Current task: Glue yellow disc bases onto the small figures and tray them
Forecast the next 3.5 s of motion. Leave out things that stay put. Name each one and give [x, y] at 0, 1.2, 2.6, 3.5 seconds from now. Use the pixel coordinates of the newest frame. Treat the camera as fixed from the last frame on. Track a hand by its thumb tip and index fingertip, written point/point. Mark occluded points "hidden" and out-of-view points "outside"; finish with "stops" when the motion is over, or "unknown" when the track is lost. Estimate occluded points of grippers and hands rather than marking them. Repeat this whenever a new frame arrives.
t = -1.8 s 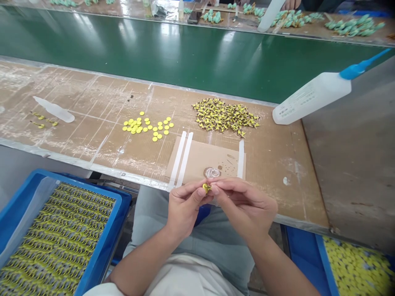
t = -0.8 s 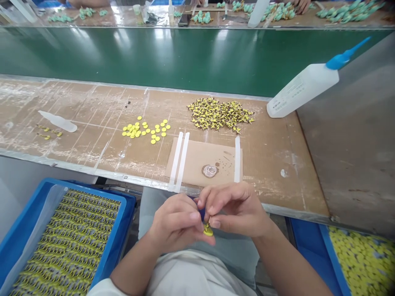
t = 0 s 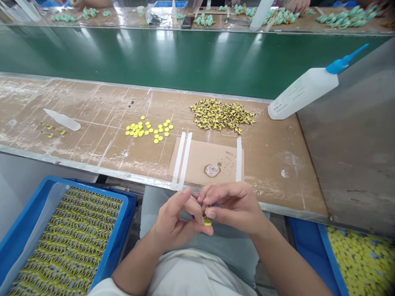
yellow and black figure with disc base: [207, 220] [205, 205] [207, 204] [203, 199]
left hand: [213, 236]/[189, 189] [207, 222]/[179, 170] [208, 217]/[174, 170] [204, 211]/[177, 168]
right hand: [207, 216]/[208, 204] [212, 213]/[212, 217] [219, 211]/[215, 215] [213, 206]/[213, 213]

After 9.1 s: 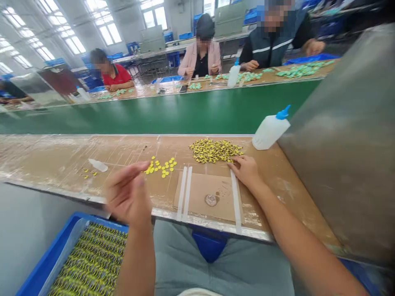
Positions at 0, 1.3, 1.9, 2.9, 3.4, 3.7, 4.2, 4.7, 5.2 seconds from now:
yellow disc base: hidden hidden hidden hidden hidden hidden [191, 227] [181, 193] [180, 192]
right hand: [228, 162]/[230, 160] [235, 161]/[237, 163] [234, 164]/[237, 162] [231, 165]/[232, 164] [229, 171]/[228, 169] [230, 170]/[230, 168] [220, 193]/[220, 190] [218, 196]/[216, 194] [219, 196]/[217, 194]

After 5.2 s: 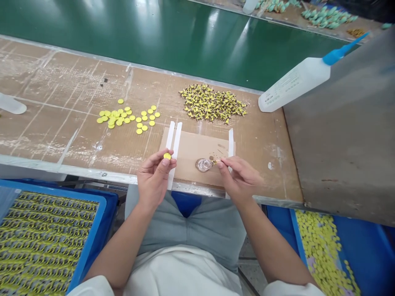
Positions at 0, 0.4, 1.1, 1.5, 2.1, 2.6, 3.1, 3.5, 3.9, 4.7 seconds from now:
yellow disc base: [167, 156] [167, 156] [168, 159] [198, 185] [197, 186] [197, 186] [197, 185] [197, 186] [198, 188] [203, 218]
small yellow and black figure: [215, 162] [214, 162] [220, 162] [213, 182] [205, 186] [204, 186] [204, 186] [202, 186] [203, 187] [207, 214]
left hand: [169, 160]/[166, 151] [170, 159]/[166, 151] [169, 163]/[166, 154] [195, 186]/[199, 176] [194, 186]/[199, 176] [194, 185]/[198, 176] [195, 185]/[199, 177] [195, 186]/[197, 177] [197, 188]/[198, 179] [205, 224]/[198, 203]
right hand: [221, 163]/[219, 161] [222, 164]/[219, 160] [226, 162]/[228, 158] [220, 181]/[225, 179] [211, 185]/[216, 184] [209, 187]/[214, 186] [209, 187]/[214, 186] [208, 188]/[212, 186] [210, 188]/[213, 188] [210, 209]/[213, 210]

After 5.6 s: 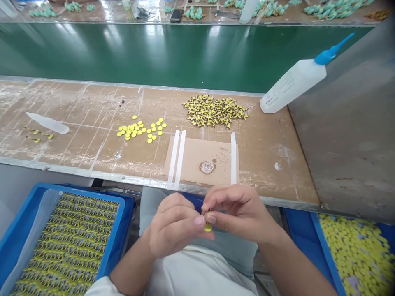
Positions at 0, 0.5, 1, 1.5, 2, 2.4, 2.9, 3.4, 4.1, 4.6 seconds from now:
yellow disc base: [208, 229] [202, 220] [203, 217] [204, 215] [206, 215] [206, 214] [208, 215] [209, 213] [204, 220] [204, 225]
small yellow and black figure: [207, 219] [201, 211] [205, 207] [204, 205] [205, 205] [205, 204] [207, 205] [209, 203] [204, 208] [203, 217]
left hand: [212, 234]/[209, 216] [206, 232]/[176, 183] [206, 232]/[179, 174] [209, 228]/[187, 186] [208, 225]/[195, 191] [208, 225]/[196, 193] [211, 225]/[202, 194] [210, 221]/[195, 186] [204, 230]/[179, 192] [206, 236]/[194, 203]
right hand: [205, 219]/[203, 215] [202, 210]/[201, 198] [211, 219]/[211, 222] [214, 216]/[210, 219] [213, 212]/[212, 218] [215, 211]/[212, 217] [215, 212]/[214, 219] [218, 212]/[216, 218] [220, 225]/[225, 206] [199, 215]/[205, 216]

